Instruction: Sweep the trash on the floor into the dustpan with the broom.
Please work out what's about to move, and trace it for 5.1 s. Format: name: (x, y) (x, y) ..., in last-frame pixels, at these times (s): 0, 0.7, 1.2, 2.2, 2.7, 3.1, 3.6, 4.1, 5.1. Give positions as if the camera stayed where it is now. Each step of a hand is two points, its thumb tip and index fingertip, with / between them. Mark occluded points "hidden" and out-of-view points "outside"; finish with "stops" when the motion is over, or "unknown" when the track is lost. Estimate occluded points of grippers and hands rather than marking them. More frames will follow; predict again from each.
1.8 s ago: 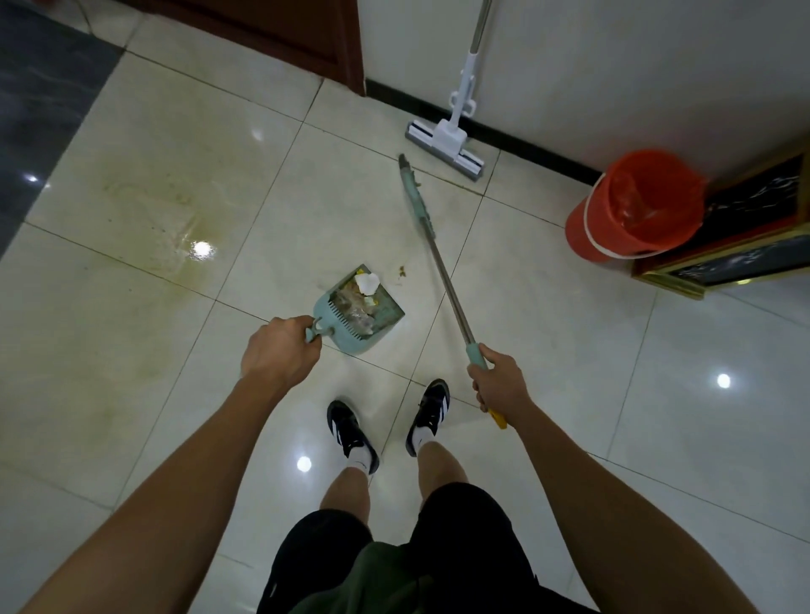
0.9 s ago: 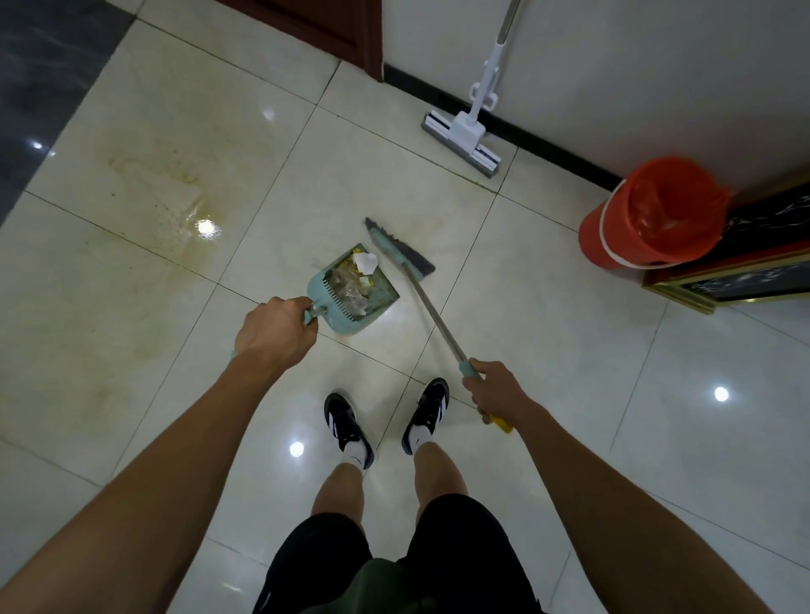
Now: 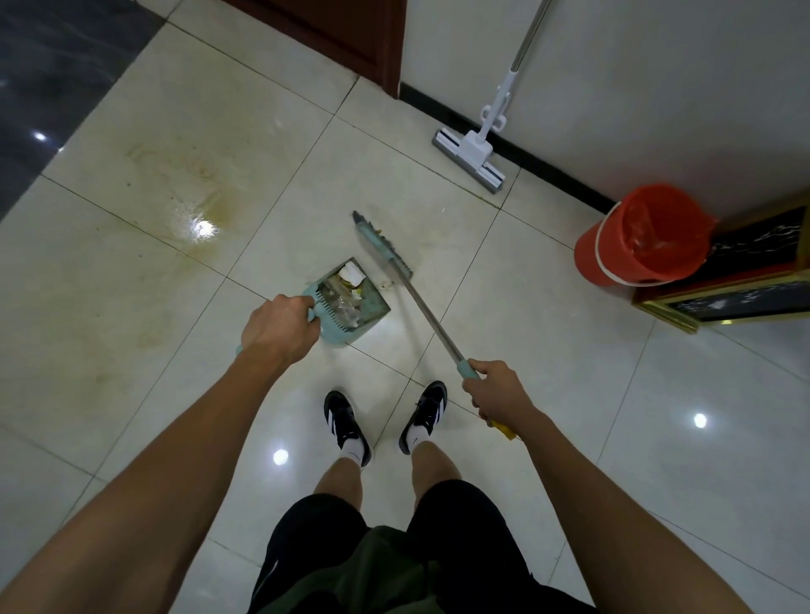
teal long-handled dustpan: (346, 303) (318, 317) (300, 344) (281, 429) (263, 452) (255, 471) (253, 489) (266, 530) (264, 523)
teal broom with yellow-tipped handle: (421, 305) (385, 341) (392, 327) (367, 378) (356, 396) (326, 461) (330, 504) (351, 500) (346, 441)
pile of paper and plastic scraps: (347, 290) (321, 305) (299, 334) (282, 413) (262, 439) (257, 459) (246, 495) (264, 512) (236, 521)
left hand: (312, 313)/(309, 310) (283, 334)/(280, 332) (268, 358)/(267, 352) (234, 453)/(232, 451) (205, 479)/(202, 485) (211, 492)/(210, 495) (210, 513)/(208, 515) (215, 556)/(213, 552) (203, 582)/(202, 577)
right hand: (469, 381)/(469, 360) (432, 404)/(428, 407) (450, 405)/(451, 380) (440, 439)/(435, 413) (407, 444)/(408, 432) (396, 505)/(391, 482) (411, 544)/(406, 519) (447, 537)/(434, 504) (424, 476)/(413, 461)

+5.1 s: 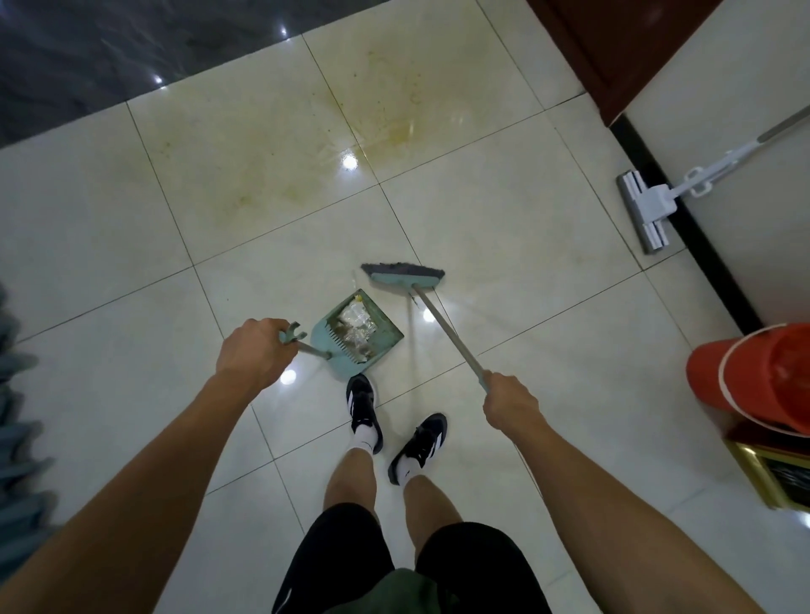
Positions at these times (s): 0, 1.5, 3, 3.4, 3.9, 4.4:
teal long-handled dustpan: (354, 334) (329, 306) (289, 334) (269, 340) (260, 345) (296, 336)
teal broom with yellow-tipped handle: (444, 327) (420, 334) (358, 371) (359, 349) (333, 377) (413, 365)
pile of paper and plastic scraps: (357, 325) (357, 325) (292, 324) (271, 333) (263, 337) (318, 319)
left hand: (292, 338)/(290, 337) (278, 292)/(277, 289) (241, 333)/(240, 333) (215, 340)/(216, 338) (207, 348)/(208, 347) (238, 328)/(240, 331)
right hand: (495, 396)/(488, 382) (448, 403)/(453, 399) (404, 454)/(408, 438) (403, 426)/(415, 417) (374, 448)/(376, 447) (433, 457)/(440, 442)

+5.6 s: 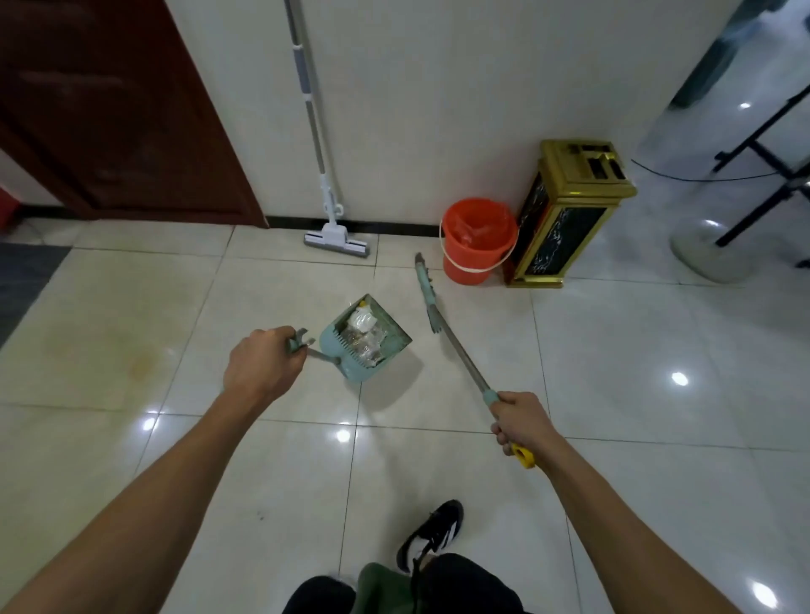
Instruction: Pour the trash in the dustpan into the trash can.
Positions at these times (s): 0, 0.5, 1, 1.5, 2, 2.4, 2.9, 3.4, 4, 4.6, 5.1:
teal long-handled dustpan: (362, 339) (441, 264) (484, 197) (488, 134) (499, 122) (506, 129) (513, 145) (513, 142) (519, 138) (518, 138) (525, 130)
teal broom with yellow-tipped handle: (457, 346) (532, 278) (571, 240) (567, 191) (569, 174) (575, 177) (578, 190) (578, 191) stops
pile of paper and plastic scraps: (364, 332) (435, 259) (480, 196) (488, 132) (501, 121) (509, 132) (520, 154) (516, 158) (514, 156) (514, 170) (516, 161)
left hand: (305, 344)/(295, 353) (379, 254)/(371, 258) (429, 180)/(423, 183) (442, 110)/(434, 109) (470, 106)/(464, 107) (486, 137)/(489, 133) (487, 173)/(494, 173) (495, 170)/(507, 170) (496, 178)/(501, 181) (485, 187)/(492, 184) (506, 170)/(504, 174)
right hand: (492, 400)/(487, 395) (565, 334)/(558, 331) (591, 289)/(582, 293) (582, 231)/(577, 233) (582, 215)/(579, 217) (588, 214)/(582, 218) (591, 225)/(586, 231) (592, 228)/(587, 231) (587, 227)/(582, 231) stops

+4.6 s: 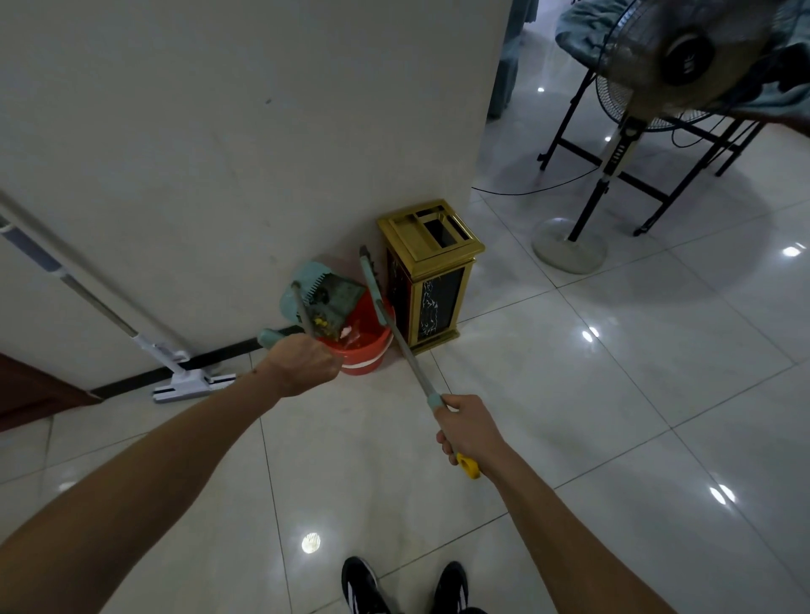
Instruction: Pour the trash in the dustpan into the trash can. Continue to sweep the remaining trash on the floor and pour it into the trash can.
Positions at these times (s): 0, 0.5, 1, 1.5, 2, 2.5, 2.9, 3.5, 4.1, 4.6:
teal long-handled dustpan: (320, 299) (321, 292) (337, 308) (334, 312) (339, 320) (336, 329) (319, 329) (198, 524) outside outside
teal broom with yellow-tipped handle: (406, 351) (407, 354) (412, 362) (412, 364) (416, 366) (415, 375) (411, 377) (316, 478) outside outside
left hand: (302, 372)/(308, 368) (317, 350)/(318, 353) (316, 364)/(315, 370) (311, 370)/(315, 374) (326, 382)/(327, 384) (324, 388)/(329, 387) (272, 359)/(276, 349) outside/(115, 609) outside outside
right hand: (436, 401)/(434, 395) (436, 405)/(435, 399) (441, 415)/(439, 406) (441, 418)/(439, 411) (444, 421)/(443, 410) (444, 426)/(439, 422) (445, 433)/(438, 420) (371, 537)/(364, 515) outside outside

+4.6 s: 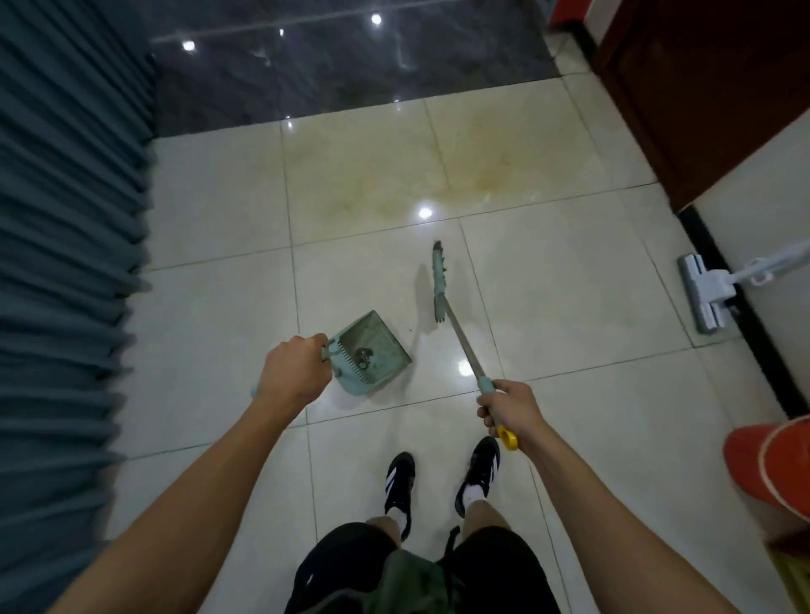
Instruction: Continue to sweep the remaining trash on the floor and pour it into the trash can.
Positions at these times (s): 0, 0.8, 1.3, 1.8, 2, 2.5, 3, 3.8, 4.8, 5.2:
teal long-handled dustpan: (367, 354) (377, 360) (386, 340) (382, 341) (382, 341) (362, 357) (359, 355) (542, 321) (660, 383) (560, 350)
teal broom with yellow-tipped handle: (462, 339) (440, 343) (456, 329) (456, 343) (437, 361) (428, 350) (434, 370) (631, 407) (713, 455) (612, 402)
left hand: (320, 358)/(322, 357) (336, 377)/(334, 377) (347, 350)/(347, 348) (342, 355)/(342, 352) (342, 356)/(341, 353) (313, 370)/(314, 365) (323, 381)/(325, 376) (489, 307)/(488, 306) (616, 341)/(616, 336) (512, 320)/(511, 314)
right hand: (484, 407)/(483, 395) (465, 392)/(460, 391) (491, 390)/(487, 374) (496, 407)/(494, 383) (490, 427)/(484, 402) (484, 422)/(478, 396) (494, 452)/(487, 422) (619, 508)/(635, 480) (702, 561)/(708, 533) (620, 498)/(626, 472)

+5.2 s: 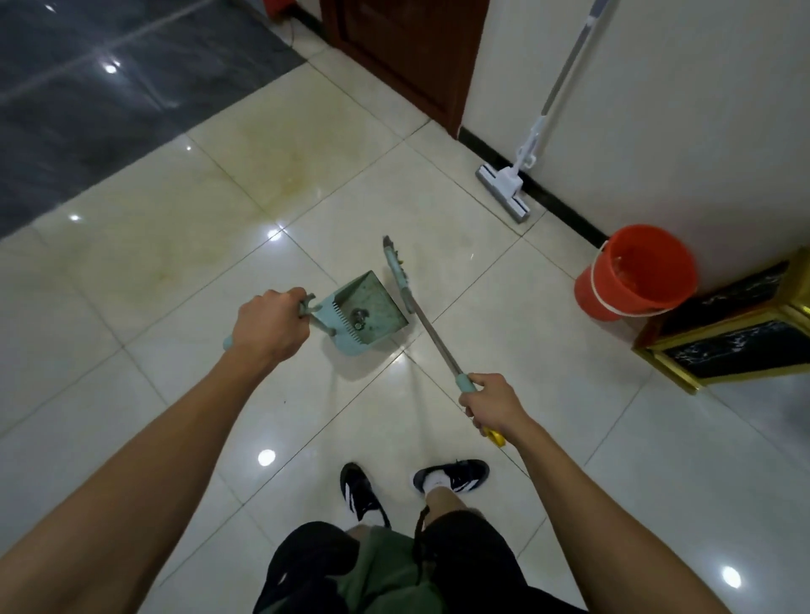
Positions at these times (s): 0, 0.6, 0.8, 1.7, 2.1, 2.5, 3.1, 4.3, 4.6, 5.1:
teal long-handled dustpan: (359, 314) (193, 435) (154, 480) (156, 507) (154, 508) (147, 522) (127, 557) outside (111, 561) (194, 384)
teal broom with yellow-tipped handle: (429, 329) (296, 386) (273, 406) (245, 436) (219, 461) (226, 456) (221, 466) (209, 499) (215, 464) (320, 360)
left hand: (302, 313)/(301, 308) (121, 475)/(120, 478) (72, 539)/(72, 542) (100, 579)/(101, 572) (88, 588)/(80, 580) (85, 603)/(76, 602) outside outside outside (120, 412)/(116, 405)
right hand: (466, 401)/(468, 376) (358, 431)/(353, 408) (332, 439)/(329, 418) (306, 460)/(304, 447) (303, 476)/(298, 455) (290, 479)/(290, 458) (297, 484)/(292, 460) (290, 511)/(284, 484) (298, 486)/(291, 459) (375, 428)/(376, 399)

